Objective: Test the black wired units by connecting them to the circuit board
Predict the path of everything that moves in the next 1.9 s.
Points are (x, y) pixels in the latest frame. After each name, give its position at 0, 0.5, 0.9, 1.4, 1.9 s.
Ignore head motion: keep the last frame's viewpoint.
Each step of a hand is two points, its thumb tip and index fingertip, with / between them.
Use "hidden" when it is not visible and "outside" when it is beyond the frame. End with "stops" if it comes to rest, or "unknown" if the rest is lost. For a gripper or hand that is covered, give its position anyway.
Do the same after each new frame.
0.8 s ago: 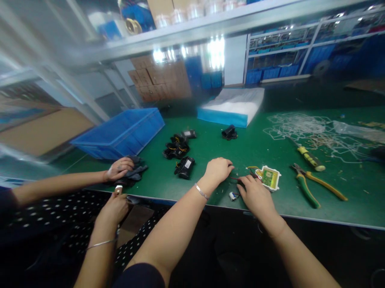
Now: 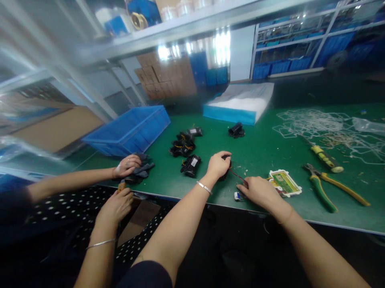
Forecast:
green circuit board in white housing: (285, 182) (271, 188) (259, 180) (258, 178) (256, 178)
right hand: (238, 184)/(247, 190) (251, 156)/(248, 163) (250, 151)/(246, 160) (245, 156)/(243, 170) (246, 167)/(243, 183)

